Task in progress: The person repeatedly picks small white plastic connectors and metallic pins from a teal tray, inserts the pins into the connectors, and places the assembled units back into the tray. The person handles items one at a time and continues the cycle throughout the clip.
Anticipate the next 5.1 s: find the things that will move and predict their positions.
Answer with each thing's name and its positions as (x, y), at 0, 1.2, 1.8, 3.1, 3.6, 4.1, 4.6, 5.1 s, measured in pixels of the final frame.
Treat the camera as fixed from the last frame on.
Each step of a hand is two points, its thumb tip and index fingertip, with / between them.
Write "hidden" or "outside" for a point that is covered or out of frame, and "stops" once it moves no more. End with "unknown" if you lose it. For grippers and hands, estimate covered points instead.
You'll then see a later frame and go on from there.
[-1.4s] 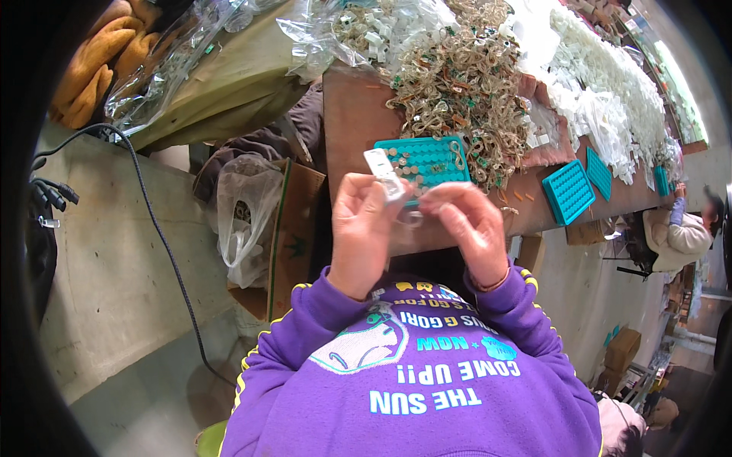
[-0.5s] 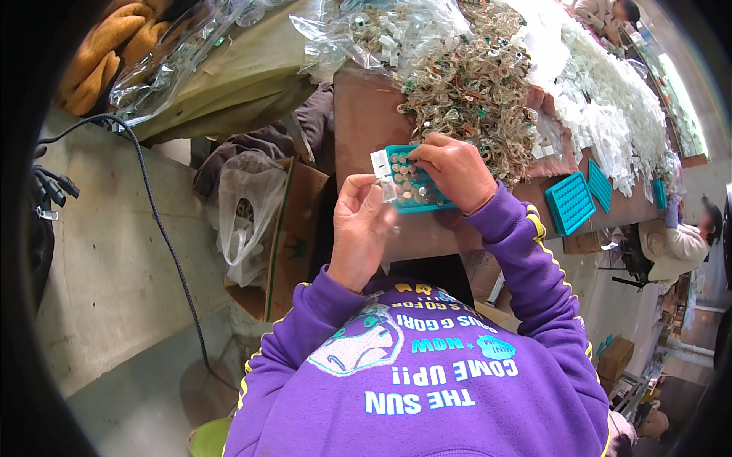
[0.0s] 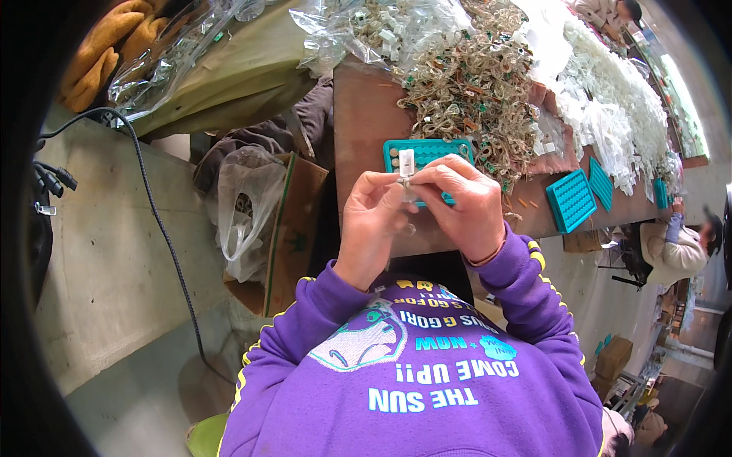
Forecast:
small white hinged plastic case: (407, 173) (383, 170) (407, 175) (438, 205) (451, 202) (453, 207) (430, 192) (427, 190)
thin coiled wire: (407, 228) hidden (407, 232) (431, 237) (445, 233) (440, 230) (434, 228) (430, 226)
left hand: (395, 183)/(398, 176) (369, 181)/(378, 172) (393, 184)/(397, 182) (421, 188)/(448, 182) (440, 190)/(457, 188) (438, 200)/(452, 195) (414, 189)/(423, 176) (410, 188)/(419, 176)
right hand: (417, 187)/(419, 179) (424, 172)/(417, 145) (416, 184)/(419, 176) (441, 215)/(446, 189) (453, 220)/(455, 190) (452, 217)/(458, 192) (532, 191)/(538, 177) (547, 156)/(547, 154)

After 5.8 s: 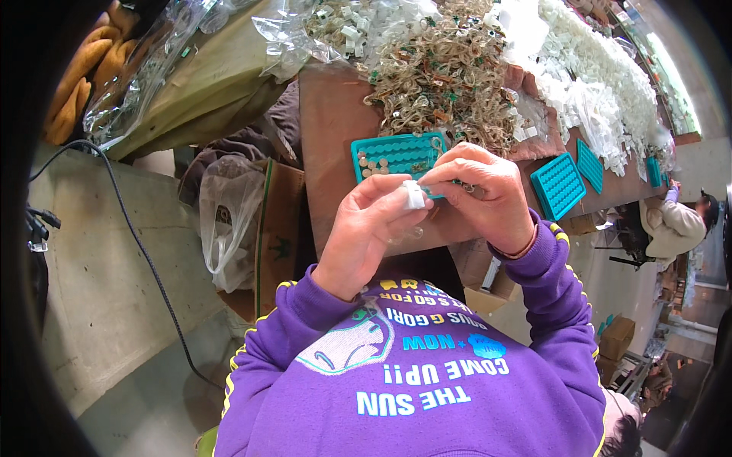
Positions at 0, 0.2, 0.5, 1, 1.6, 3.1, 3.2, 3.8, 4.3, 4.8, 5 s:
small white hinged plastic case: (413, 195) (415, 198) (421, 208) (421, 207) (423, 210) hidden hidden hidden hidden hidden hidden
small white hinged plastic case: hidden hidden hidden hidden hidden (518, 133) (520, 134) (543, 136) (432, 215) (354, 190) (333, 197)
coiled wire with green circuit board: (437, 146) (437, 146) (437, 146) (437, 146) (437, 146) (437, 146) (437, 146) (437, 146) (437, 146) (432, 157) (430, 161)
left hand: (394, 187)/(409, 179) (397, 190)/(412, 183) (410, 199)/(420, 191) (408, 197)/(421, 189) (413, 206)/(422, 199) (397, 68)/(396, 58) (416, 101)/(416, 91) (429, 127)/(426, 109) (423, 226)/(435, 208) (356, 201)/(361, 174) (362, 198)/(367, 175)
right hand: (438, 186)/(429, 178) (436, 189)/(422, 176) (433, 201)/(422, 194) (438, 203)/(442, 199) (437, 209)/(439, 205) (527, 136)/(529, 125) (528, 139)/(529, 129) (555, 145)/(555, 136) (449, 225)/(418, 202) (445, 167)/(433, 154) (443, 159)/(436, 151)

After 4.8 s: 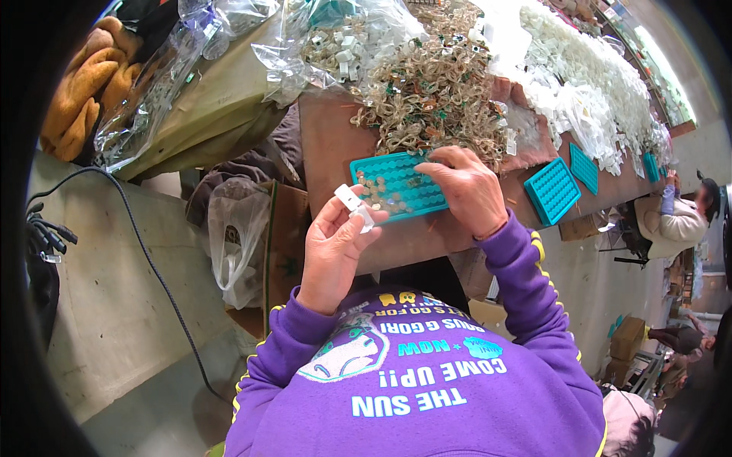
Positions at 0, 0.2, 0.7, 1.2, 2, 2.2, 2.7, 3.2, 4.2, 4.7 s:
small white hinged plastic case: (355, 207) (335, 214) (359, 219) (353, 221) (400, 205) (410, 198) (406, 203) (416, 211) (414, 207) (432, 230)
coiled wire with green circuit board: (427, 174) (425, 176) (432, 205) (418, 217) (444, 244) (449, 243) (447, 245) (446, 246) (436, 248) (432, 284)
left hand: (356, 217)/(361, 192) (362, 214)/(366, 193) (405, 217)/(403, 205) (395, 215)/(394, 206) (403, 213)/(406, 181) (404, 210)/(414, 189) (402, 210)/(418, 190) (418, 228)/(428, 208) (414, 228)/(405, 215) (429, 250)/(421, 237)
right hand: (439, 181)/(427, 169) (436, 173)/(430, 167) (434, 207)/(433, 184) (442, 238)/(438, 232) (450, 216)/(437, 214) (456, 217)/(440, 214) (453, 220)/(439, 220) (450, 220)/(434, 220) (432, 227)/(424, 226) (431, 243)/(436, 242)

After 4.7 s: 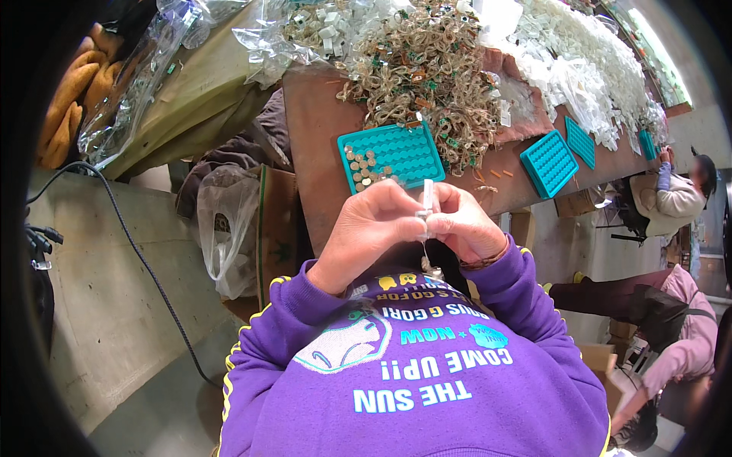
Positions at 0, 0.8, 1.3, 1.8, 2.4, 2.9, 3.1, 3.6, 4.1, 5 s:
small white hinged plastic case: (427, 203) (394, 182) (391, 180) (386, 178) (384, 180) (346, 179) (350, 179) (353, 175) (366, 175) (366, 178)
coiled wire with green circuit board: (429, 260) (431, 215) hidden hidden (382, 227) (363, 231) (366, 235) (363, 230) (367, 229) (374, 244)
left hand: (423, 224)/(415, 211) (398, 199)/(386, 191) (379, 183)/(383, 186) (388, 197)/(374, 192) (365, 184)/(376, 189) (335, 187)/(336, 186) (339, 187)/(339, 185) (339, 184)/(350, 179) (356, 184)/(359, 178) (354, 190)/(361, 186)
right hand: (426, 216)/(431, 215) (419, 210)/(417, 204) (405, 214)/(402, 210) (411, 209)/(410, 207) (401, 221)/(389, 211) (407, 186)/(409, 178) (413, 174)/(416, 169) (398, 168)/(392, 162) (394, 178)/(390, 169) (389, 209)/(372, 192)

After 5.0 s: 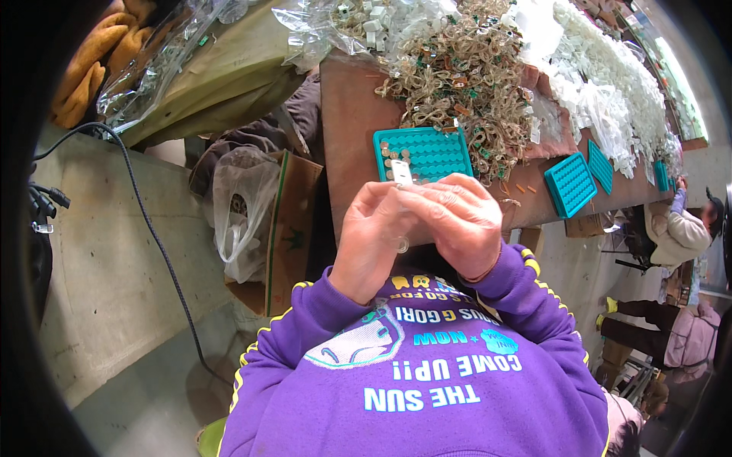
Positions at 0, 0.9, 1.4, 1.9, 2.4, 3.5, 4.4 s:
small white hinged plastic case: (403, 177) (392, 172) (412, 182) (449, 198) (442, 194) (415, 173) (413, 172)
coiled wire with green circuit board: (401, 243) (388, 224) (401, 238) (424, 251) (433, 238) (422, 212) (414, 215)
left hand: (388, 187)/(395, 184) (382, 180)/(385, 176) (398, 189)/(403, 186) (430, 196)/(442, 191) (423, 182)/(449, 180) (402, 173)/(407, 158) (402, 170)/(405, 157)
right hand: (421, 211)/(409, 192) (417, 173)/(417, 162) (423, 198)/(423, 184) (449, 181)/(440, 175) (447, 209)/(447, 186) (547, 141)/(550, 139) (554, 133)/(554, 134)

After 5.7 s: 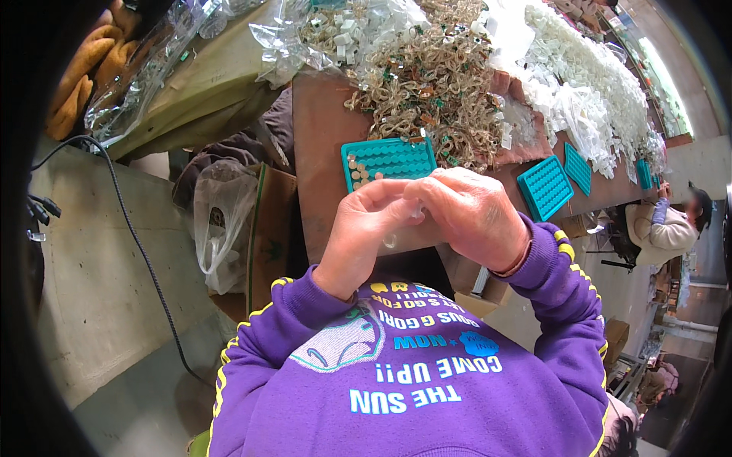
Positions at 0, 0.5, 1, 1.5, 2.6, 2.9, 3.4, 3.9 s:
small white hinged plastic case: (419, 211) (429, 206) (442, 232) (441, 239) hidden hidden hidden hidden
coiled wire with green circuit board: (390, 240) (405, 245) (413, 270) (415, 273) hidden hidden hidden hidden
coiled wire with orange circuit board: hidden hidden hidden hidden hidden hidden (430, 181) (443, 211)
left hand: (410, 197)/(419, 188) (415, 195)/(430, 187) (427, 220)/(442, 209) (436, 232)/(442, 219) (344, 69)/(340, 64) (342, 45)/(337, 44) (404, 175)/(400, 174) (426, 193)/(426, 166)
right hand: (426, 211)/(411, 194) (442, 204)/(449, 201) (455, 228)/(461, 228) (453, 236)/(455, 237) (453, 227)/(452, 223) (447, 227)/(447, 222) (457, 176)/(447, 158) (447, 195)/(440, 190)

